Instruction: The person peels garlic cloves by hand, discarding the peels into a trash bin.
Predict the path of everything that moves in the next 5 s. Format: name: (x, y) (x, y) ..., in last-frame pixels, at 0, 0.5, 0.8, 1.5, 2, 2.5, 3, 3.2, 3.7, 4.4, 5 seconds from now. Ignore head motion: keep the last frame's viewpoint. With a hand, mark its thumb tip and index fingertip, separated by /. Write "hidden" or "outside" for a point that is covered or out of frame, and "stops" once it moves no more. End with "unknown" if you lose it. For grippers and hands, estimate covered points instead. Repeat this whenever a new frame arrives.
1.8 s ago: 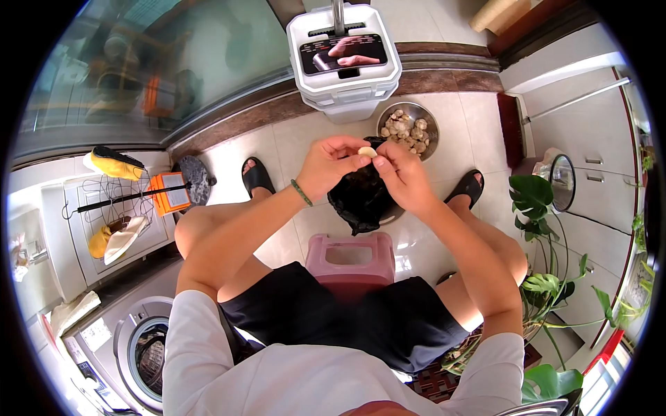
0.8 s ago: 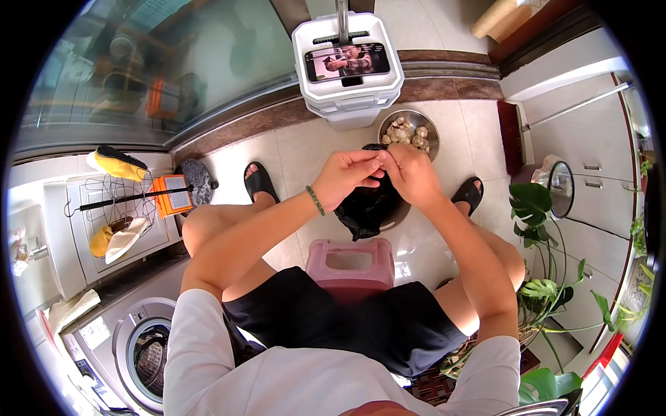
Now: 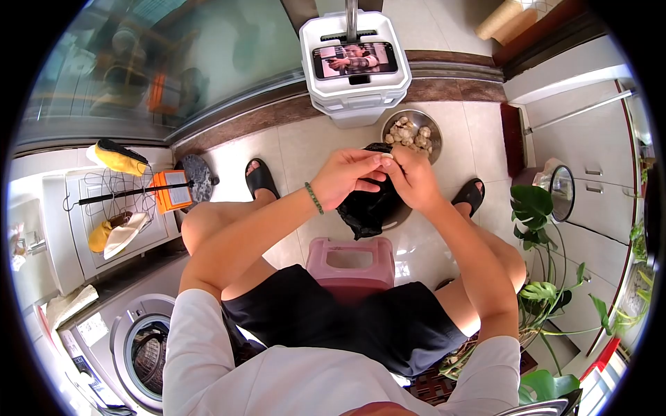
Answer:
pale garlic clove: (386, 157) (383, 163) (380, 155) (382, 155) (379, 152) (378, 151) (380, 153) (377, 148) (367, 142) (361, 142) (380, 151)
left hand: (378, 158)/(389, 160) (377, 163)/(386, 165) (377, 161)/(381, 153) (378, 162)/(384, 153) (373, 157)/(380, 152) (373, 158)/(378, 156) (373, 154)/(383, 154) (370, 149)/(378, 144) (360, 143)/(372, 143) (351, 139)/(369, 139) (372, 153)/(380, 152)
right hand: (386, 159)/(395, 165) (388, 158)/(390, 174) (398, 148)/(394, 171) (387, 152)/(382, 164) (383, 155)/(383, 163) (381, 149)/(387, 157) (386, 142)/(389, 154) (384, 142)/(388, 151) (391, 145)/(390, 153) (371, 173)/(374, 175) (388, 151)/(382, 145)

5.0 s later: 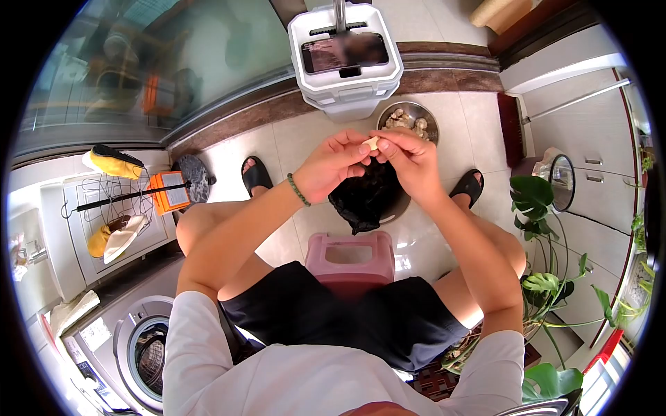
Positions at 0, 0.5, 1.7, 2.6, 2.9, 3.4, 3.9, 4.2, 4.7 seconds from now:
pale garlic clove: (371, 144) (376, 140) (377, 151) (374, 155) (376, 159) (364, 163) stops
left hand: (364, 146)/(372, 145) (363, 145)/(372, 144) (363, 149)/(370, 158) (363, 146)/(372, 158) (372, 158)/(374, 166) (360, 155)/(368, 160) (362, 160)/(376, 158) (361, 160)/(373, 156) (360, 158)/(366, 159)
right hand: (380, 143)/(373, 137) (380, 148)/(379, 133) (387, 137)/(375, 145) (382, 152)/(372, 151) (375, 164)/(378, 163) (378, 162)/(383, 165) (376, 159)/(374, 154) (380, 155)/(374, 152) (375, 161)/(373, 159)

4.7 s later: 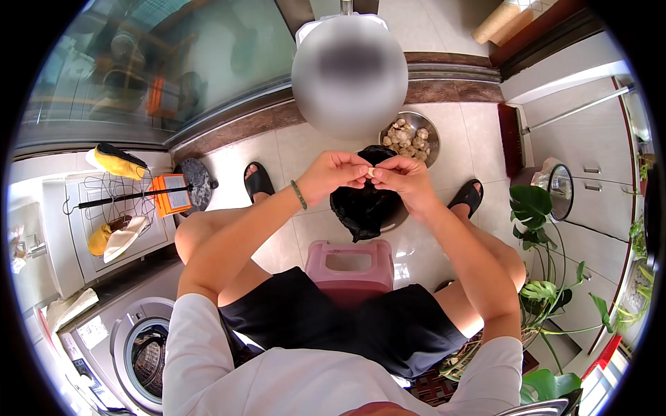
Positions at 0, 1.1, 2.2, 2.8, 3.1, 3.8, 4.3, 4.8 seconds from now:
partial garlic bulb: hidden hidden hidden (409, 136) (413, 136) (397, 165) (399, 157) (414, 152)
left hand: (363, 167)/(370, 169) (365, 175)/(359, 178) (353, 203)/(366, 193) (359, 203)/(368, 193) (364, 200)/(374, 188) (392, 161)/(394, 153) (389, 154)/(391, 148) (398, 149)/(400, 142)
right hand: (378, 170)/(376, 168) (375, 169)/(369, 168) (419, 164)/(421, 163) (406, 136)/(411, 130) (411, 136)/(411, 138) (400, 172)/(401, 159) (394, 162)/(394, 150) (413, 154)/(408, 149)

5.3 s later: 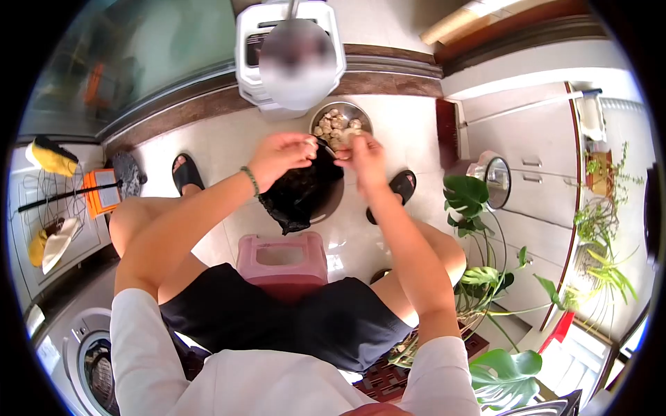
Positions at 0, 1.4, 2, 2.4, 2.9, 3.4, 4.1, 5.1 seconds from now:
small garlic clove: (311, 144) (298, 168) (291, 164) (290, 166) (295, 166) (296, 167) (287, 167) (287, 163)
left hand: (310, 145)/(315, 141) (295, 162)/(297, 167) (291, 161)/(297, 159) (288, 164)/(294, 162) (290, 167)/(295, 166) (296, 170)/(301, 164) (284, 169)/(294, 165) (283, 167)/(290, 160)
right hand: (353, 137)/(346, 138) (308, 176)/(311, 175) (302, 174)/(303, 172) (299, 175)/(299, 171) (301, 177)/(302, 172) (302, 172)/(309, 170) (298, 180)/(299, 171) (295, 171)/(298, 167)

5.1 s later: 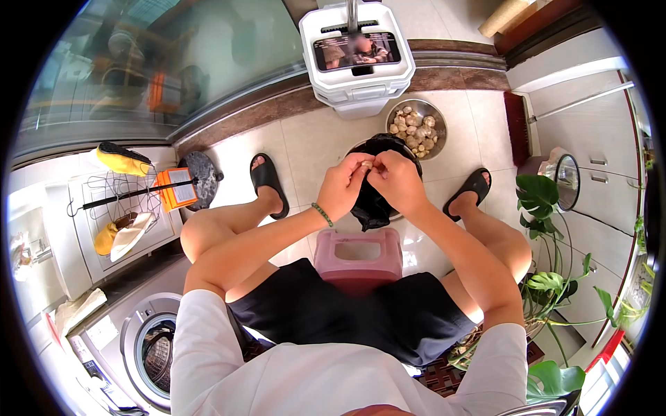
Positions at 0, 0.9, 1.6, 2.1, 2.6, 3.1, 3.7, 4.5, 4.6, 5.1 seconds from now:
small garlic clove: (368, 164) (374, 163) (373, 170) (374, 174) (374, 170) (368, 160) (365, 159) (378, 166) (378, 168) (384, 165)
left hand: (364, 168)/(371, 161) (373, 165)/(378, 162) (373, 172)/(380, 169) (373, 173)/(378, 172) (371, 175)/(375, 168) (363, 162)/(372, 153) (364, 166)/(366, 154) (372, 172)/(376, 167) (373, 172)/(377, 167) (379, 174)/(386, 160)
right hand: (376, 172)/(379, 168) (380, 170)/(386, 170) (397, 165)/(403, 165) (381, 174)/(386, 176) (375, 173)/(385, 171) (388, 170)/(389, 170) (375, 164)/(372, 159) (385, 172)/(388, 168) (386, 171)/(389, 167) (389, 168)/(393, 172)

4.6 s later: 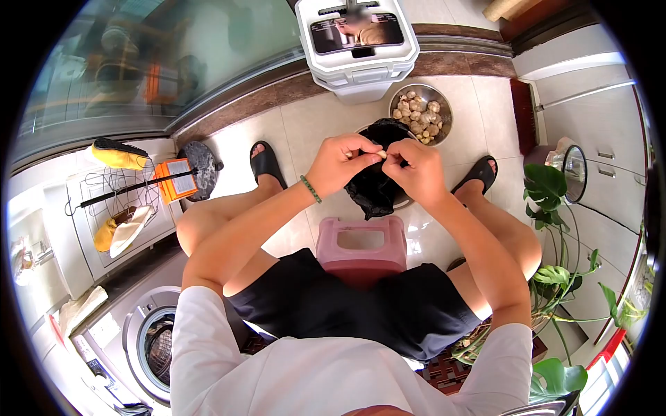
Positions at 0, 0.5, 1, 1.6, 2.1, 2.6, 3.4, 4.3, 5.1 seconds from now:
small garlic clove: (381, 154) (388, 151) (377, 135) (369, 133) (372, 139) (377, 144) (377, 137) (380, 142) (387, 143)
left hand: (376, 158)/(380, 153) (382, 161)/(389, 145) (375, 138)/(380, 130) (366, 136)/(375, 126) (371, 143)/(376, 135) (375, 150)/(381, 142) (376, 140)/(380, 138) (375, 142)/(380, 137) (385, 149)/(389, 148)
right hand: (389, 158)/(393, 154) (393, 154)/(397, 159) (398, 148)/(396, 152) (384, 159)/(387, 156) (384, 147)/(391, 133) (386, 149)/(390, 133) (389, 151)/(392, 133) (387, 154)/(391, 150) (387, 137)/(395, 152)

